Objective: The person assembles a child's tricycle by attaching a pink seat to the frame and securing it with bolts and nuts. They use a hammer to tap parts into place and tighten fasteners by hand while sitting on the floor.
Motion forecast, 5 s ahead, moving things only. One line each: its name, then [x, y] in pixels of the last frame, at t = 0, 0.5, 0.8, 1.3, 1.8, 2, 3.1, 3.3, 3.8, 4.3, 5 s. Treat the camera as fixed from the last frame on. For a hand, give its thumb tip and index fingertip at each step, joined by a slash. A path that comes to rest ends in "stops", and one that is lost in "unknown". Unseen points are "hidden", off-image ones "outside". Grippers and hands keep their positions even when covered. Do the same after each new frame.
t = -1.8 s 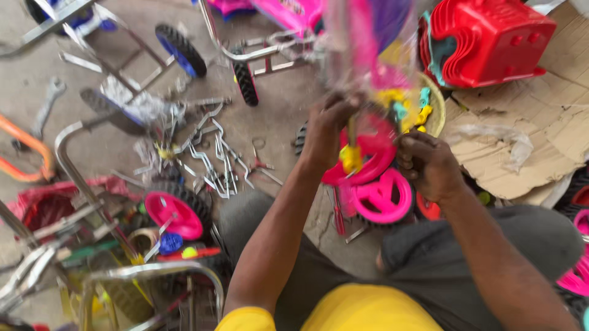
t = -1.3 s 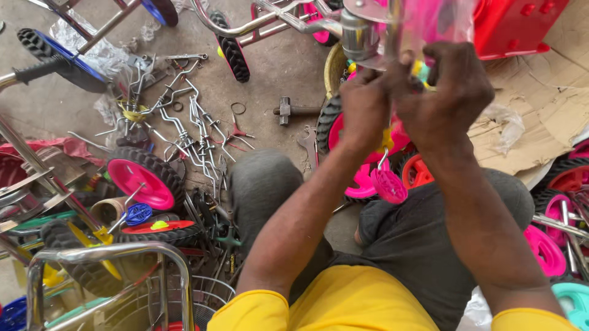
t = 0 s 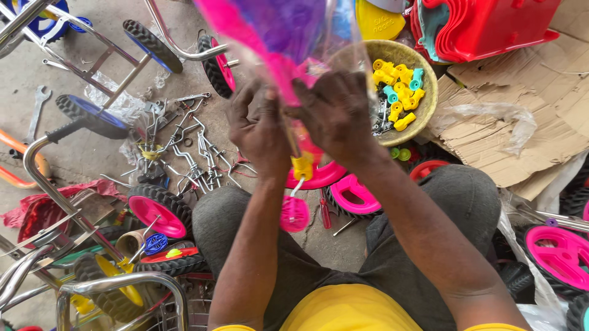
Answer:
pink, blue and orange plastic-wrapped tricycle panel: [281, 39] [175, 71] [157, 82] [154, 81] [164, 77] [158, 82] [195, 108] stops
chrome tricycle frame with pink wheels: [296, 147] [238, 179] [234, 185] [214, 215] [224, 179] [253, 144] [276, 151] stops
small metal nut: hidden hidden hidden hidden hidden hidden hidden hidden hidden [315, 113] [334, 124]
left hand: [269, 94]/[258, 84] [209, 116]/[210, 118] [205, 120]/[199, 122] [197, 123]/[195, 122] [215, 132]/[215, 131] [214, 130]/[213, 129] [318, 123]/[319, 111] [323, 117]/[325, 107] [317, 122]/[321, 110] [299, 108]/[320, 102] [330, 124]/[328, 118]
right hand: [286, 113]/[290, 81] [226, 155]/[217, 132] [230, 155]/[217, 129] [217, 154]/[220, 127] [251, 149]/[247, 131] [277, 166]/[276, 155] [386, 89]/[378, 84] [381, 110]/[376, 110] [381, 113]/[383, 113] [379, 116]/[381, 117] [357, 108]/[356, 100]

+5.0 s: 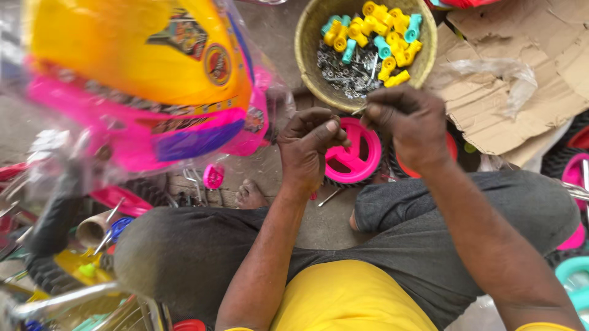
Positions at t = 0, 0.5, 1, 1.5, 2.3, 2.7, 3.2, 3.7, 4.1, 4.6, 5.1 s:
pink, blue and orange plastic-wrapped tricycle panel: [147, 83] [147, 83] [147, 83] [147, 83] [186, 129] [193, 126] [190, 131] [198, 132] [205, 129] [212, 131] [210, 123]
chrome tricycle frame with pink wheels: [274, 120] [274, 120] [274, 120] [274, 120] [216, 171] [209, 156] [212, 155] [219, 156] [226, 156] [230, 158] [232, 150]
small metal bolt: [361, 110] [327, 144] [306, 166] [239, 177] hidden hidden hidden hidden hidden hidden hidden
small metal nut: [337, 124] [319, 146] [315, 173] hidden hidden hidden hidden hidden hidden hidden hidden
left hand: [331, 124]/[329, 116] [310, 152]/[310, 140] [304, 172]/[313, 169] [184, 197]/[154, 201] [206, 192]/[195, 201] [210, 185]/[205, 183] [207, 181]/[207, 181] [209, 181]/[209, 181] [209, 183]/[211, 180] [211, 182]/[217, 182] [202, 185]/[196, 177]
right hand: [369, 106]/[367, 94] [337, 148]/[337, 139] [322, 186]/[317, 165] [248, 183]/[244, 173] [256, 202]/[250, 196] [224, 177]/[224, 175] [220, 176]/[222, 176] [218, 178]/[220, 177] [220, 176]/[219, 175] stops

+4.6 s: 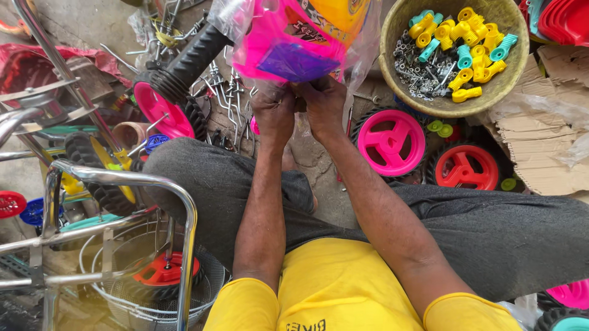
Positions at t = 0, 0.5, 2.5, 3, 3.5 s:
pink, blue and orange plastic-wrapped tricycle panel: [299, 39] [294, 39] hidden hidden [486, 37]
chrome tricycle frame with pink wheels: [283, 87] [282, 89] [428, 96] [400, 87] [379, 81]
left hand: [289, 84]/[295, 86] [273, 88]/[268, 78] [451, 23]/[445, 27] unknown

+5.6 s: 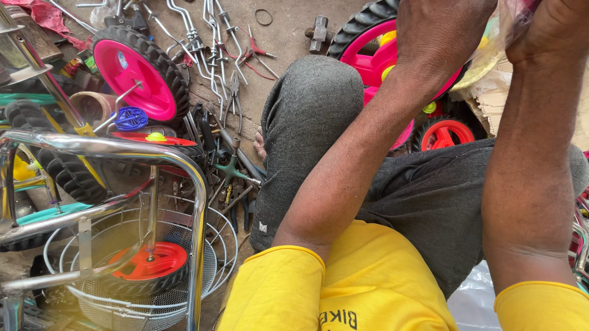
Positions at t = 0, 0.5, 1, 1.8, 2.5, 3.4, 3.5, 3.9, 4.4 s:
pink, blue and orange plastic-wrapped tricycle panel: [517, 14] [514, 15] outside outside outside outside outside outside outside
chrome tricycle frame with pink wheels: [382, 55] [377, 56] [395, 34] outside outside outside outside outside outside
left hand: outside/[471, 2] outside/[472, 0] outside outside outside outside outside outside outside

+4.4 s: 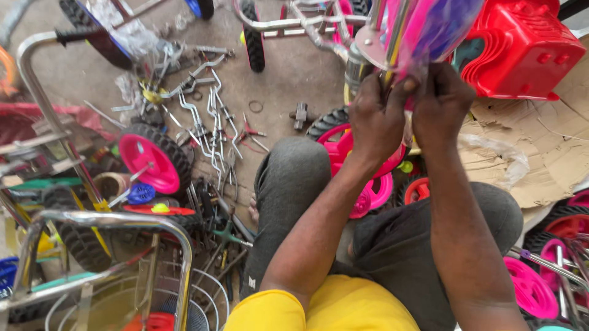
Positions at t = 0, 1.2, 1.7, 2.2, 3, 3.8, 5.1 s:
pink, blue and orange plastic-wrapped tricycle panel: [433, 29] [440, 40] [453, 36] [548, 32] [519, 71] [513, 75] [513, 109]
chrome tricycle frame with pink wheels: [364, 63] [372, 69] [387, 69] [439, 63] [427, 89] [429, 90] [427, 113]
left hand: [410, 82]/[392, 86] [415, 92]/[398, 95] [434, 90]/[420, 89] [477, 86]/[464, 82] [444, 112]/[444, 96] [445, 117]/[443, 96] [429, 142]/[440, 117]
right hand: [421, 69]/[419, 71] [423, 79]/[420, 81] [450, 75]/[445, 80] [505, 93]/[499, 90] [475, 110]/[475, 105] [463, 114]/[467, 110] [439, 147]/[441, 144]

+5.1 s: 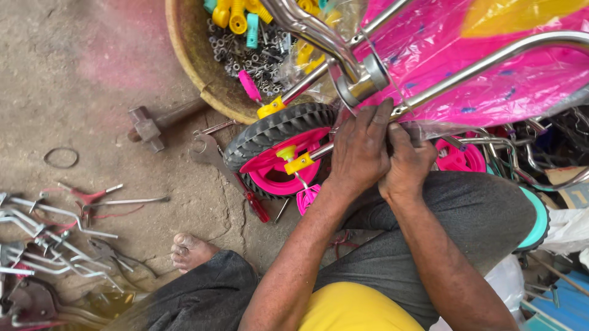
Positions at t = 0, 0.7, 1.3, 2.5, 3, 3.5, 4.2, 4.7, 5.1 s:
pink, blue and orange plastic-wrapped tricycle panel: [474, 60] [470, 66] [432, 57] [405, 61] [412, 72] [421, 80] [395, 88] [399, 93] [407, 95]
chrome tricycle frame with pink wheels: [361, 81] [352, 80] [331, 83] [377, 87] [388, 91] [388, 96] [373, 121] [378, 122] [384, 124]
left hand: [384, 133]/[387, 98] [382, 134]/[387, 103] [371, 116]/[366, 95] [384, 116]/[374, 98] [387, 119]/[379, 114] [375, 110]/[378, 119] [348, 125]/[365, 116] [358, 126]/[369, 114] [373, 125]/[377, 124]
right hand: [393, 125]/[394, 120] [401, 117]/[396, 124] [384, 106]/[376, 110] [395, 109]/[403, 99] [403, 113]/[417, 98] [411, 117]/[431, 104] [408, 119]/[430, 106] [409, 119]/[432, 107] [404, 125]/[431, 110]

